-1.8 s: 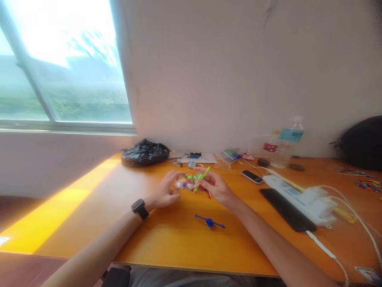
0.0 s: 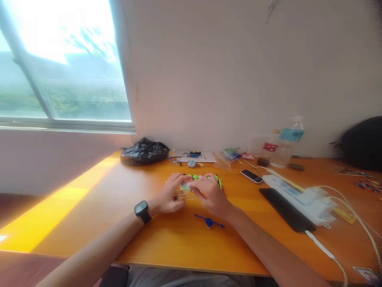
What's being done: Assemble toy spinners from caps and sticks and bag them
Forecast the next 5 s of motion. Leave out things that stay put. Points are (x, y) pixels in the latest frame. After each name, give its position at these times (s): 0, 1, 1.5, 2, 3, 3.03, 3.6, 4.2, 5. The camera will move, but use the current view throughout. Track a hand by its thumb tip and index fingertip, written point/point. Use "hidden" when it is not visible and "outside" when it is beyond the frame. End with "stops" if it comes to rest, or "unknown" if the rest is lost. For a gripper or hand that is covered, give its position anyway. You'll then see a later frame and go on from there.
clear zip bag of spinners: (182, 191) (181, 193) (181, 192) (181, 194) (181, 188) (181, 188) (182, 193) (181, 202) (192, 197)
blue toy spinner: (209, 222) (209, 222) (209, 222) (212, 223) (210, 186) (210, 186) hidden hidden hidden
left hand: (180, 200)/(193, 180) (180, 202)/(193, 183) (180, 201)/(192, 183) (180, 203)/(192, 186) (187, 196)/(190, 174) (187, 197)/(190, 175) (187, 200)/(193, 181) (189, 190)/(191, 187) (192, 193)/(182, 191)
right hand: (193, 188)/(189, 190) (190, 193)/(188, 199) (194, 216)/(193, 216) (200, 221)/(195, 221) (194, 183)/(194, 185) (193, 184)/(193, 186) (188, 193)/(186, 196) (194, 184)/(192, 186) (199, 180)/(197, 171)

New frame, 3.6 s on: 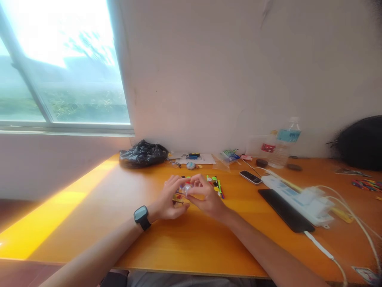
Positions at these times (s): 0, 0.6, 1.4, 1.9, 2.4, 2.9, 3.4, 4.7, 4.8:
clear zip bag of spinners: (181, 195) (181, 205) (192, 199) (185, 206) (188, 206) (191, 201) (192, 201) (188, 201) (189, 201)
left hand: (186, 203)/(192, 183) (188, 192)/(191, 189) (192, 195)/(182, 193) (190, 194)/(189, 186) (188, 188)/(182, 188) (194, 198)/(193, 194) (192, 195)/(190, 193) (181, 179)/(181, 174) (181, 179)/(181, 177)
right hand: (187, 195)/(185, 198) (193, 187)/(191, 188) (198, 182)/(196, 173) (195, 187)/(198, 187) (196, 186)/(199, 185) (196, 186)/(196, 183) (196, 185)/(200, 169) (198, 179)/(199, 175) (199, 178)/(199, 177)

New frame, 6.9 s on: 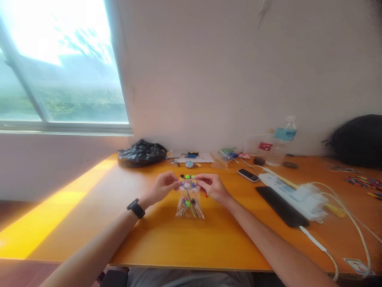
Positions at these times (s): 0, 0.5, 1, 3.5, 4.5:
clear zip bag of spinners: (189, 201) (189, 201) (191, 207) (191, 156) (191, 156)
left hand: (183, 183)/(179, 185) (183, 183)/(184, 185) (185, 184)/(188, 183) (181, 179)/(175, 191) (182, 180)/(176, 192)
right hand: (195, 181)/(192, 180) (199, 179)/(194, 180) (191, 188)/(191, 191) unknown

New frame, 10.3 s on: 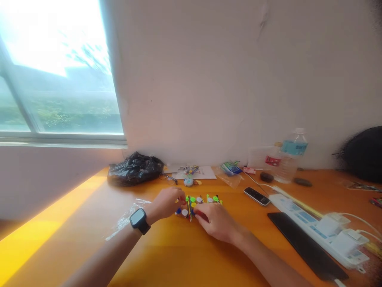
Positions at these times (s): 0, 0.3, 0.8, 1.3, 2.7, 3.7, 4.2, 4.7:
red plastic cap: (183, 205) (184, 206) (195, 241) stops
red arrow stick: hidden hidden hidden hidden hidden (196, 211) (194, 222) (193, 226)
left hand: (181, 201)/(183, 205) (182, 208)/(186, 214) (191, 239)/(197, 243) (182, 215)/(185, 217) (183, 217)/(193, 214) (193, 225)/(195, 211) (193, 224)/(198, 229) (190, 230)/(194, 233)
right hand: (199, 216)/(200, 221) (196, 219)/(197, 225) (197, 222)/(194, 229) (196, 219)/(189, 218) (194, 220)/(192, 222) (201, 210)/(204, 214) (197, 226)/(194, 225) (200, 227)/(198, 232)

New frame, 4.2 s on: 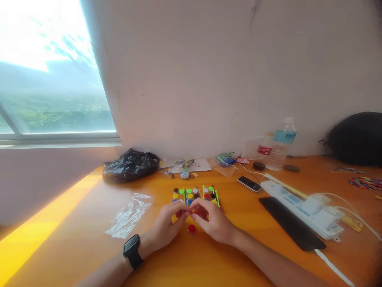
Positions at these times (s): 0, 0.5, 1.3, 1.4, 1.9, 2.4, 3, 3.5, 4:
red arrow stick: (190, 210) (190, 215) (192, 216) (192, 216) (193, 218) (193, 221) (194, 223) (191, 224) (191, 224)
left hand: (188, 212)/(193, 217) (187, 218)/(190, 220) (193, 231)/(192, 223) (194, 227)/(193, 222) (194, 227)/(193, 227) (192, 223)/(191, 227) (190, 225)/(190, 234) (196, 230)/(194, 213) (178, 202)/(182, 195)
right hand: (193, 214)/(190, 214) (196, 215)/(194, 220) (197, 215)/(198, 223) (197, 217)/(198, 223) (197, 219)/(200, 223) (197, 221)/(199, 224) (199, 224)/(203, 225) (195, 210)/(196, 214) (197, 209)/(195, 212)

